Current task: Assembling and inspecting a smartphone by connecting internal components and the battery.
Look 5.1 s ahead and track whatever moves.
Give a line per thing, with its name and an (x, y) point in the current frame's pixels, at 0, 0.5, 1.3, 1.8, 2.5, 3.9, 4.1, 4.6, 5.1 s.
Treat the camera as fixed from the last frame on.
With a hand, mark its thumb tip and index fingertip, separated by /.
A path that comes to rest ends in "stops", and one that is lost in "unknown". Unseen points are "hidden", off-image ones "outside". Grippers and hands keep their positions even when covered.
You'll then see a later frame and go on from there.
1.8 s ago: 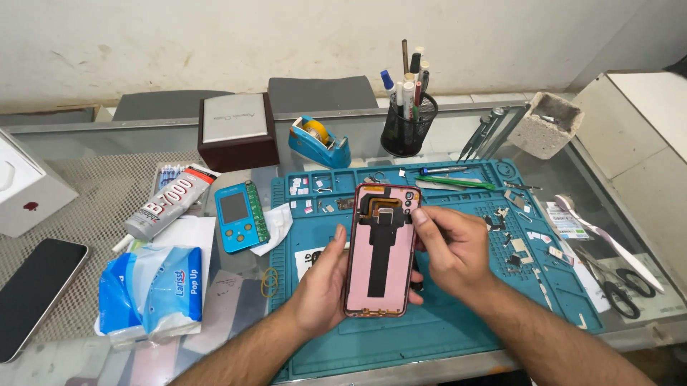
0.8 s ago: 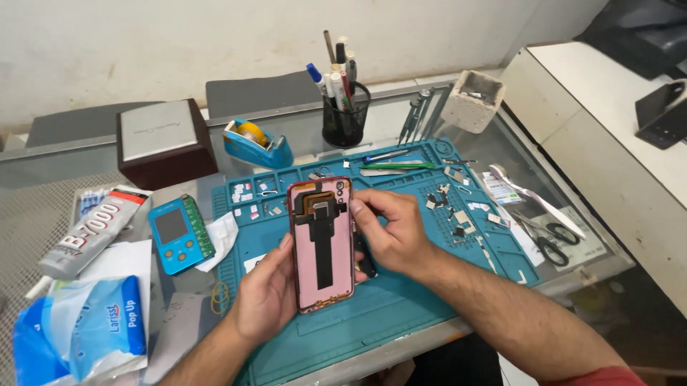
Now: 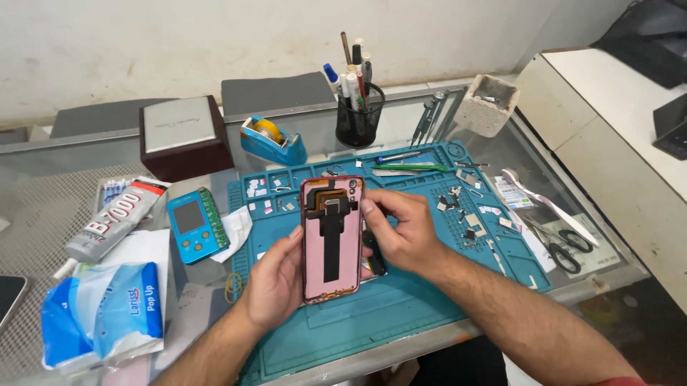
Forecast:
pink phone back cover with black flex cable: (332, 239) (334, 241) (334, 244) (343, 251) (349, 260) (327, 246) (333, 249) (349, 244) (345, 266)
left hand: (300, 227)/(354, 220) (299, 227)/(358, 221) (302, 238)/(356, 225) (319, 253)/(362, 242) (332, 272)/(363, 237) (292, 226)/(359, 234) (300, 226)/(360, 230) (324, 240)/(342, 238) (333, 246)/(344, 251)
right hand: (366, 203)/(354, 207) (369, 208)/(359, 214) (369, 204)/(355, 216) (372, 209)/(354, 205) (372, 214)/(355, 211) (369, 222)/(352, 216) (371, 227)/(361, 230) (374, 203)/(374, 186) (340, 236)/(338, 220)

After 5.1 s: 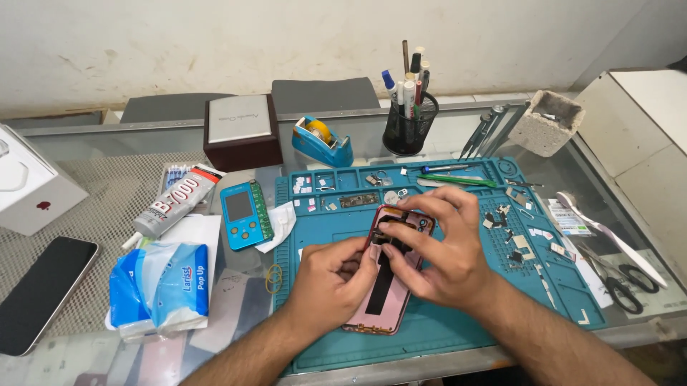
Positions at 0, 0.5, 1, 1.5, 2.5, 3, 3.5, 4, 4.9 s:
left hand: (377, 249)/(387, 256) (377, 250)/(382, 255) (377, 252)/(385, 255) (387, 254)/(385, 260) (381, 246)/(372, 271) (373, 240)/(371, 262) (374, 242)/(375, 255) (373, 242)/(382, 234) (375, 248)/(375, 249)
right hand: (385, 241)/(385, 225) (383, 243)/(392, 222) (395, 231)/(397, 225) (398, 238)/(402, 230) (405, 235)/(396, 222) (396, 238)/(395, 215) (385, 244)/(389, 218) (383, 247)/(388, 219) (388, 248)/(387, 235)

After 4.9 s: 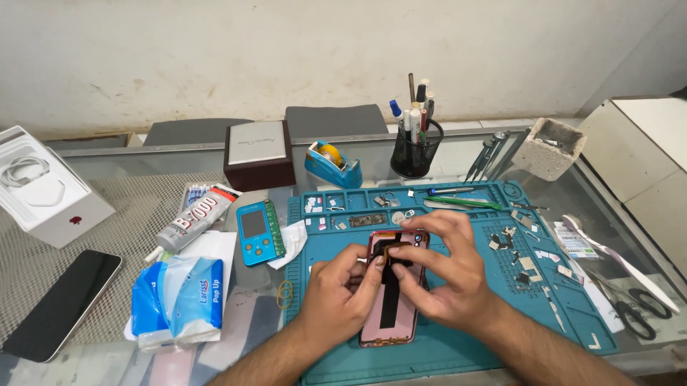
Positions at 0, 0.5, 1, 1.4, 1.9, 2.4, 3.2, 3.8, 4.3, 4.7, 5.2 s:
pink phone back cover with black flex cable: (392, 288) (409, 265) (388, 249) (363, 236) (320, 255) (328, 255) (325, 237) (302, 222) (288, 212) (283, 212) (288, 216)
open phone body with battery: hidden hidden (388, 300) (388, 300) (388, 300) (388, 300) (388, 300) (372, 292) (374, 282) (369, 224) (357, 238)
white paper sheet: hidden hidden (363, 317) (363, 317) (363, 317) (363, 317) (363, 317) (350, 313) (356, 309) (350, 235) (338, 239)
left hand: (382, 263)/(383, 265) (386, 229)/(396, 228) (367, 206)/(383, 203) (334, 207)/(358, 211) (306, 246)/(333, 226) (317, 254)/(333, 223) (320, 248)/(322, 206) (300, 243)/(293, 196) (288, 229)/(277, 189) (287, 230)/(272, 190) (290, 234)/(278, 192)
right hand: (395, 263)/(394, 250) (426, 229)/(425, 205) (408, 225)/(418, 191) (472, 280)/(486, 253) outside (627, 343)/(622, 332) (626, 336)/(621, 324) (389, 321)/(372, 258) (383, 318)/(363, 254) (337, 243)/(380, 208) (330, 239)/(373, 219)

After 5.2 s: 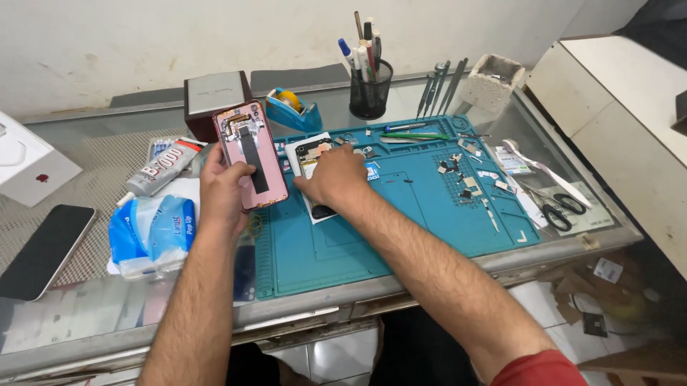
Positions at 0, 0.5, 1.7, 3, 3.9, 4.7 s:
pink phone back cover with black flex cable: (251, 157) (279, 168) (368, 214) (361, 212) (369, 222) (369, 224)
left hand: (254, 172)/(240, 135) (277, 183)/(270, 142) (355, 218)/(370, 196) (349, 215)/(364, 188) (351, 229)/(367, 206) (367, 238)/(354, 219)
right hand: (296, 179)/(335, 160) (504, 170)/(497, 155) (491, 246)/(486, 237) (404, 234)/(400, 241) (397, 243)/(384, 233) (396, 243)/(384, 236)

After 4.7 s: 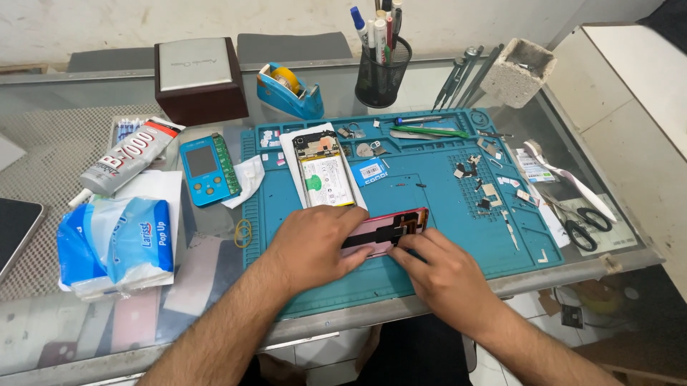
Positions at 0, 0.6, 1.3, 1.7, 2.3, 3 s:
left hand: (372, 251)/(357, 228) (367, 254)/(356, 235) (366, 256)/(362, 230) (366, 256)/(363, 228) (367, 256)/(379, 213) (368, 258)/(379, 220)
right hand: (405, 259)/(391, 250) (407, 266)/(392, 257) (406, 268)/(392, 257) (405, 271)/(393, 259) (517, 209)/(509, 192) (520, 138)/(514, 141)

